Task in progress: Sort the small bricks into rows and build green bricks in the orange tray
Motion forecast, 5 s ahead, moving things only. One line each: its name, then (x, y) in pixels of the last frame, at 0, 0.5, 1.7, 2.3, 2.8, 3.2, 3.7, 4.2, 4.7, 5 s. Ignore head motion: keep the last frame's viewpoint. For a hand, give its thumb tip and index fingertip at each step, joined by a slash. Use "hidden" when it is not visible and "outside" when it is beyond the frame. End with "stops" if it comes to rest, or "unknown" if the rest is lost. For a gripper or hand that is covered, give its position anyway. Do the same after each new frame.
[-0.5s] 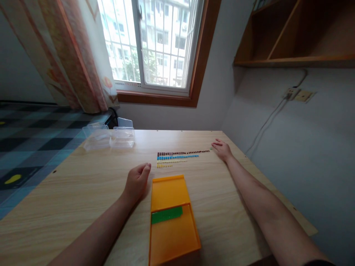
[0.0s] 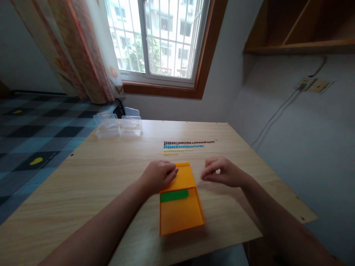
small green brick: (202, 178) (187, 212) (190, 215) (190, 215) (190, 215) (191, 217) (191, 214) (189, 197) stops
left hand: (176, 170)/(168, 178) (180, 175)/(172, 182) (178, 185)/(183, 185) stops
right hand: (205, 175)/(202, 176) (190, 213)/(191, 218) (194, 198)/(196, 204) (195, 198)/(197, 204) (197, 203)/(196, 209) (198, 216)/(196, 222) (198, 214)/(196, 220) (195, 199)/(194, 203) (195, 199)/(197, 205) (195, 197)/(198, 203)

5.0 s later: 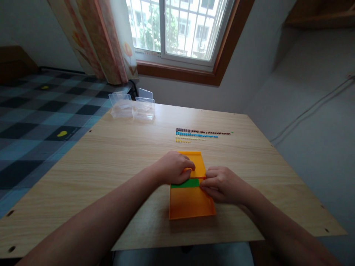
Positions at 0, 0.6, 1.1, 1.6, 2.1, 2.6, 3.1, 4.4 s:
small green brick: (232, 132) (232, 132) (232, 132) (231, 130) (233, 130) (198, 192) (195, 199) (195, 199)
left hand: (188, 172)/(193, 172) (187, 171)/(192, 172) (179, 145)/(175, 154) (178, 142)/(173, 152) (179, 143)/(172, 152) (188, 157)/(179, 162) (189, 157)/(180, 162) (190, 171)/(185, 174)
right hand: (205, 187)/(207, 193) (222, 154)/(219, 156) (237, 135)/(235, 133) (231, 132)/(229, 130) (232, 130)/(231, 131) (201, 192)/(201, 196) (198, 197)/(196, 199) (206, 192)/(202, 196)

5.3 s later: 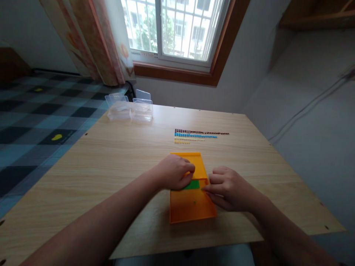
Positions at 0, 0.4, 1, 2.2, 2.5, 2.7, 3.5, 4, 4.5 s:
small green brick: (195, 202) (195, 202) (195, 202) (195, 202) (195, 202) (195, 202) (195, 202) (198, 200) (200, 196)
right hand: (208, 193)/(205, 195) (205, 186)/(204, 189) (205, 186)/(206, 191) (204, 185)/(201, 186) (204, 184)/(201, 186) (204, 184)/(201, 186) (204, 184)/(202, 187) (204, 201)/(202, 205) (202, 196)/(202, 200)

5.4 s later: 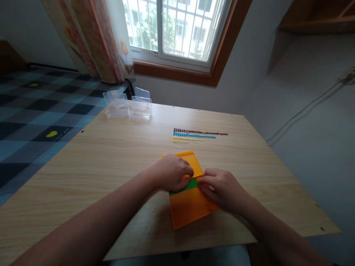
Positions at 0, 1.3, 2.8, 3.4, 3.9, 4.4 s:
orange hinged tray case: (189, 187) (188, 187) (188, 188) (189, 185) (198, 199) (197, 202)
left hand: (187, 179)/(187, 181) (187, 180)/(187, 181) (170, 152)/(170, 155) (176, 150)/(175, 154) (189, 181)/(192, 179) (186, 223)/(187, 221)
right hand: (201, 185)/(201, 191) (203, 184)/(198, 187) (226, 181)/(220, 181) (209, 217)/(212, 180) (206, 211)/(221, 176) (206, 227)/(201, 186)

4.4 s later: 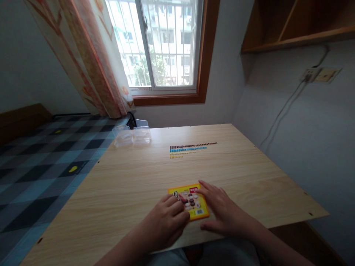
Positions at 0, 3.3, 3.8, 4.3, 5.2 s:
orange hinged tray case: (190, 202) (234, 140) (237, 140) stops
right hand: (205, 227)/(197, 192) (236, 147)/(231, 137) (209, 153)/(203, 145) stops

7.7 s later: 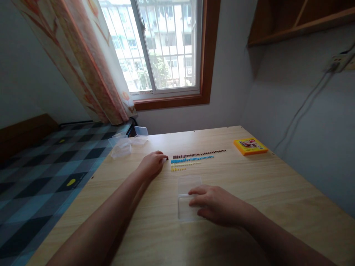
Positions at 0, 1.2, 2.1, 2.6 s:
clear plastic hinged box: (191, 202) (194, 217) (180, 209) (179, 207)
small brown brick: (168, 158) (193, 206) (189, 212) (184, 211)
left hand: (163, 159)/(168, 159) (187, 213)/(190, 213) (191, 227)/(191, 197) (192, 229)/(192, 198)
right hand: (201, 214)/(190, 210) (202, 210)/(197, 217) (194, 217)/(195, 219) (191, 211)/(194, 215)

